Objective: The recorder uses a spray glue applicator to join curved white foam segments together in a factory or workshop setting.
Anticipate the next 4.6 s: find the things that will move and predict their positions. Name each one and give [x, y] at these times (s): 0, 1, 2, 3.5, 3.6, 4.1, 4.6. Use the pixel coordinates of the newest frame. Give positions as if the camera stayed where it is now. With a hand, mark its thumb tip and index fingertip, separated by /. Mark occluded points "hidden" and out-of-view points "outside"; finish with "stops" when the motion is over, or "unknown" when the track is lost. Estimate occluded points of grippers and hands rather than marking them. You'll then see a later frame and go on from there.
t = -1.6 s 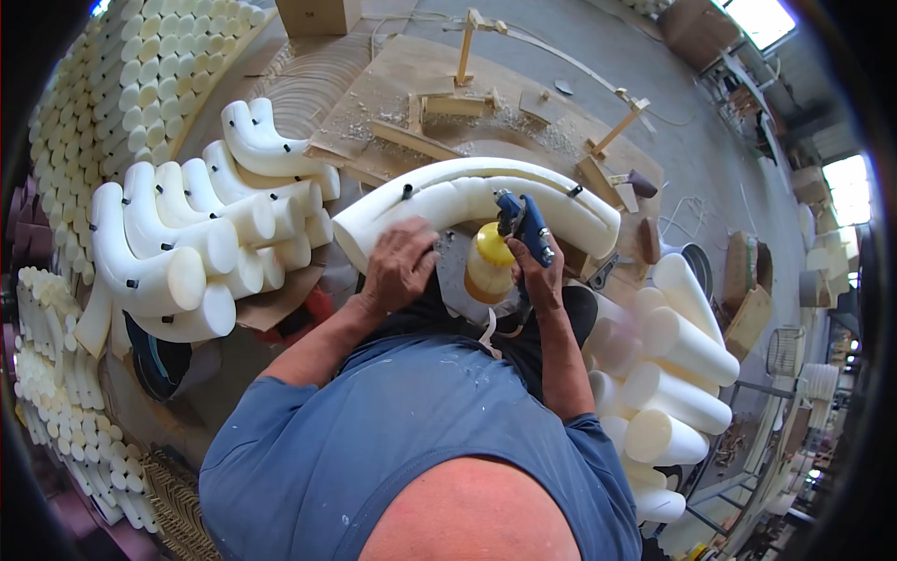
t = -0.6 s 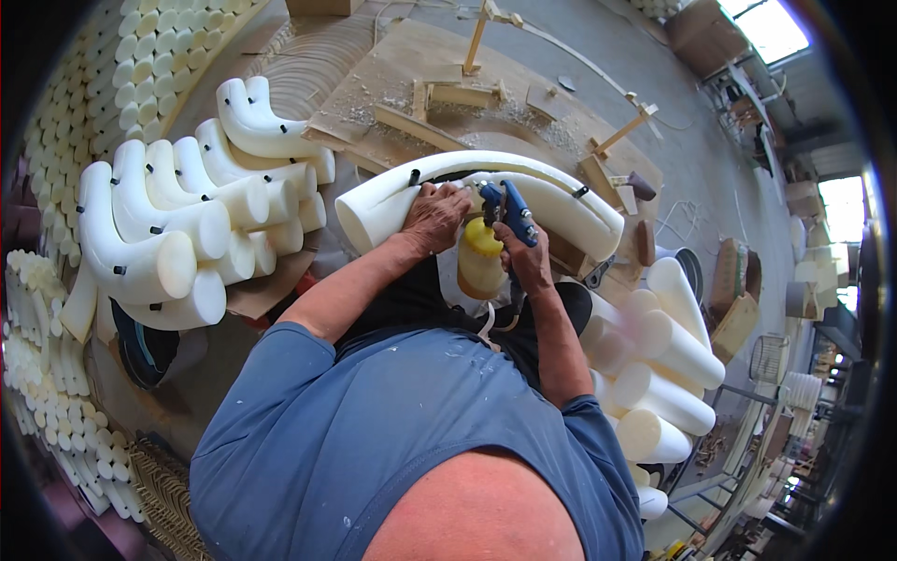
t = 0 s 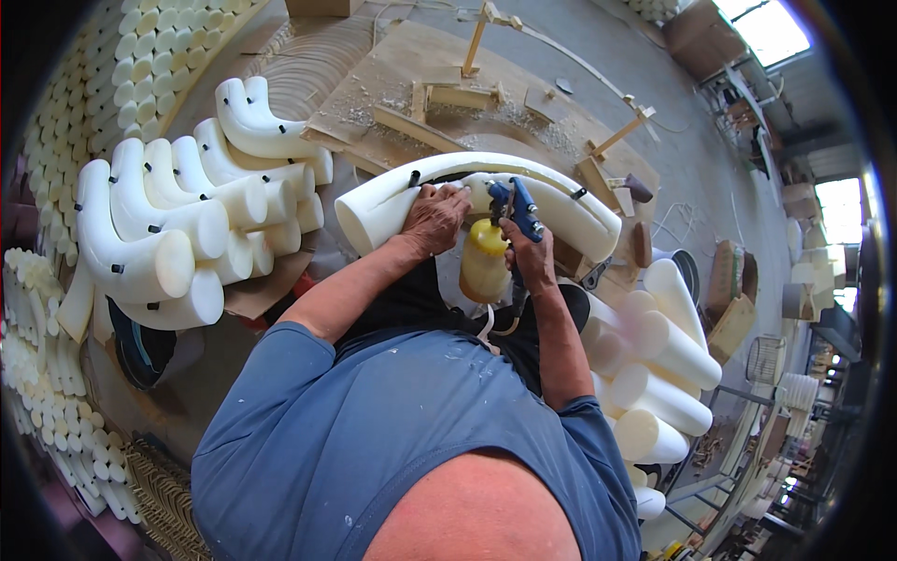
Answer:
blue spray glue gun with yellow bottle: [496, 236] [495, 233] [483, 236] [469, 241] [474, 240] [464, 242] [457, 239]
left hand: [458, 217]/[466, 208] [453, 218]/[465, 209] [456, 224]/[457, 220] [426, 222]/[438, 209] [426, 222]/[437, 210] [428, 223]/[438, 210] [430, 227]/[433, 218]
right hand: [502, 220]/[505, 225] [505, 214]/[507, 221] [486, 219]/[492, 226] [473, 226]/[478, 232] [477, 223]/[482, 230] [464, 227]/[472, 234] [456, 221]/[468, 231]

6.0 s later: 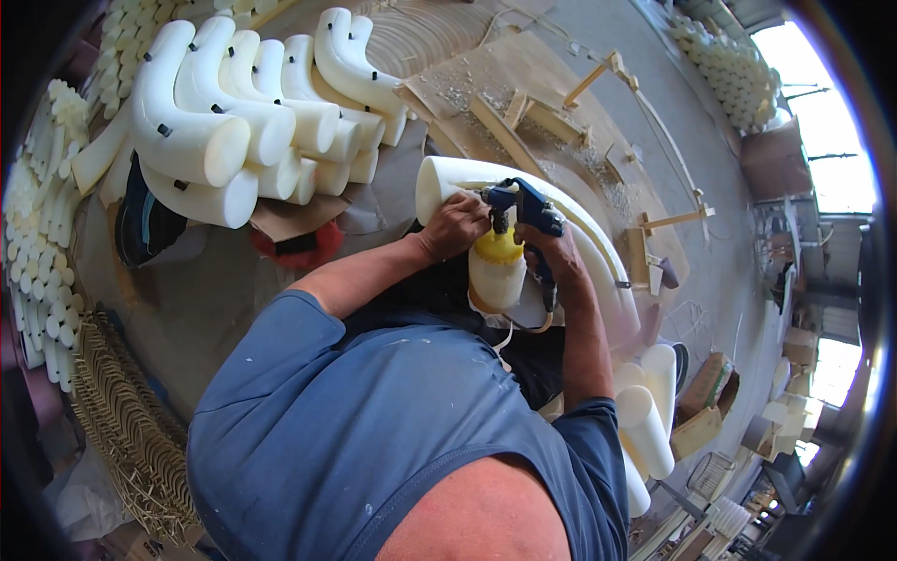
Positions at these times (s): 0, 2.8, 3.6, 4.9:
curved white foam tube with slit and black pegs: [558, 210] [560, 166] [558, 226] [596, 213]
blue spray glue gun with yellow bottle: [507, 243] hidden hidden [564, 325]
left hand: [483, 228]/[486, 222] [455, 202]/[430, 155] [471, 303]/[487, 283] [520, 227]/[516, 207]
right hand: [520, 228]/[522, 233] [508, 306]/[503, 303] [521, 261]/[521, 250] [554, 259]/[563, 253]

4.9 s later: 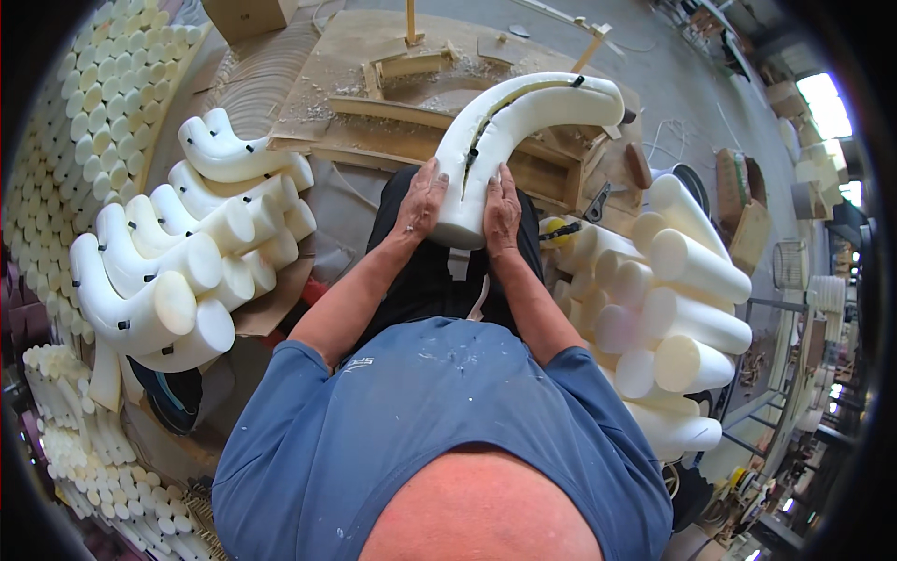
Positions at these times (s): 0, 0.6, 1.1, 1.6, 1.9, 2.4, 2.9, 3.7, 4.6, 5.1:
curved white foam tube with slit and black pegs: [499, 109] [501, 108] [499, 107] [496, 111] [490, 112] [486, 118] [483, 123] [484, 131] [486, 126] [490, 120]
left hand: [441, 174]/[430, 159] [456, 191]/[441, 163] [453, 199]/[438, 173] [460, 212]/[464, 195] [464, 210]/[465, 192] [471, 211]/[472, 188] [443, 165]/[435, 152] [457, 177]/[465, 157] [443, 147]/[444, 143] [466, 134]/[470, 117]
right hand: [494, 177]/[500, 164] [485, 183]/[495, 166] [482, 190]/[494, 171] [482, 197]/[483, 189] [481, 197]/[481, 188] [488, 194]/[486, 188] [502, 172]/[500, 163] [494, 180]/[489, 164] [501, 168]/[504, 158] [496, 152]/[510, 136]

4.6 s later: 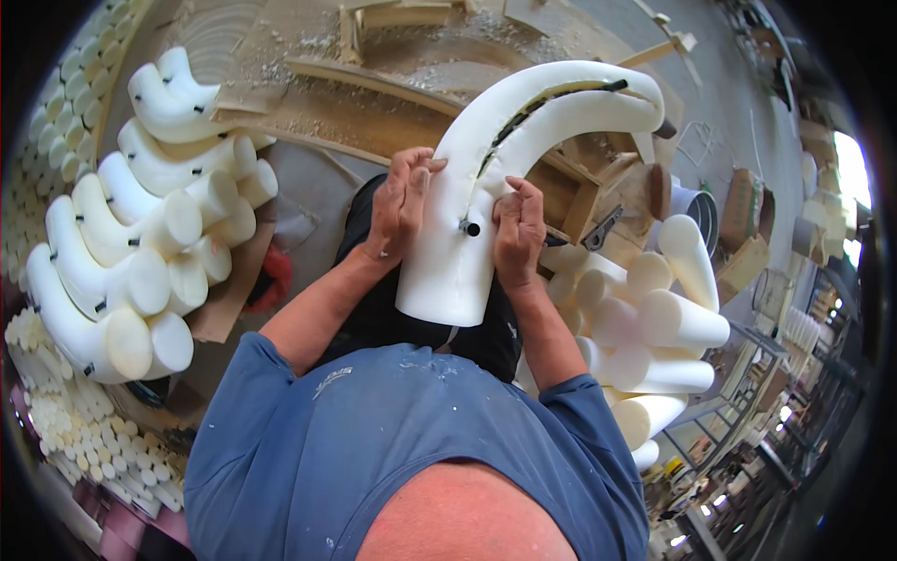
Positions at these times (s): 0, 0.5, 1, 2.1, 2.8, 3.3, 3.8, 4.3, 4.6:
curved white foam tube with slit and black pegs: [493, 137] [501, 123] [497, 127] [480, 158] [474, 169] [477, 166] [479, 173] [486, 154] [485, 159]
left hand: [427, 168]/[431, 152] [464, 139]/[474, 111] [470, 147]/[481, 119] [443, 137]/[452, 123] [467, 125]/[469, 123] [481, 131]/[486, 106] [496, 159]/[491, 114] [483, 100]/[495, 111] [510, 105]/[516, 87]
right hand: [500, 198]/[507, 183] [500, 169]/[523, 148] [500, 169]/[524, 148] [492, 181]/[496, 175] [476, 202]/[493, 181] [501, 168]/[518, 156] [496, 166]/[512, 152] [520, 151]/[533, 143] [531, 142]/[550, 137]

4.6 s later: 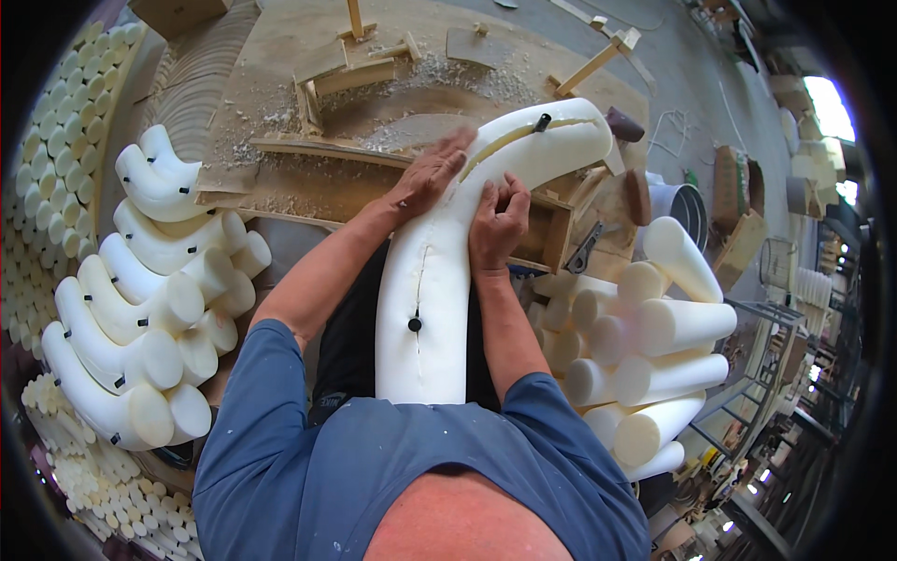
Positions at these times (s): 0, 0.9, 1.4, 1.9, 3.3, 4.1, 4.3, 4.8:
curved white foam tube with slit and black pegs: [448, 210] [449, 212] [452, 210] [456, 204] [462, 198] [453, 219] stops
left hand: [461, 153]/[467, 130] [475, 170]/[477, 138] [483, 155]/[492, 132] [486, 155]/[495, 134] [495, 110]/[506, 109] [475, 142]/[482, 131] [475, 141]/[480, 129] [439, 173]/[442, 158]
right hand: [490, 184]/[508, 174] [489, 174]/[501, 162] [498, 170]/[515, 163] [499, 162]/[508, 156] [524, 141]/[527, 142] [503, 165]/[508, 148] [501, 162]/[507, 145] [485, 191]/[497, 164]

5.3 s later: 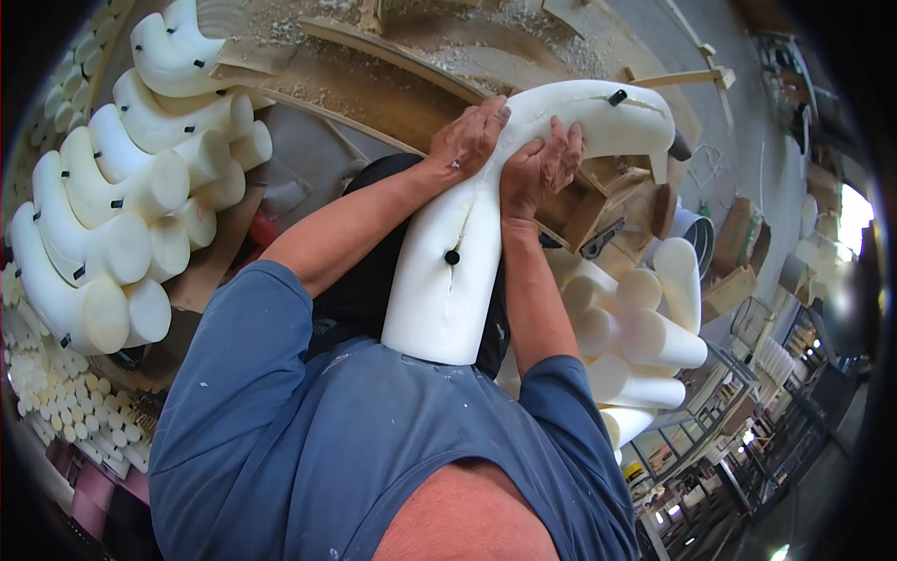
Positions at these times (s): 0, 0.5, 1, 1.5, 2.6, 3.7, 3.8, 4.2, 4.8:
curved white foam tube with slit and black pegs: [486, 171] [495, 181] [488, 173] [493, 181] [502, 186] [523, 238] [507, 221] [497, 219] [495, 229]
left hand: [502, 110]/[497, 101] [480, 154]/[474, 124] [474, 148]/[465, 122] [446, 215]/[446, 173] [443, 285]/[432, 221] [457, 161]/[487, 167] [471, 155]/[505, 166] [471, 155]/[481, 157] [471, 160]/[476, 158]
right hand: [536, 142]/[556, 120] [526, 192]/[537, 176] [519, 182]/[541, 169] [497, 225]/[523, 199] [482, 286]/[488, 271] [553, 254]/[547, 212] [533, 240]/[537, 208] [512, 180]/[544, 178] [508, 183]/[543, 175]

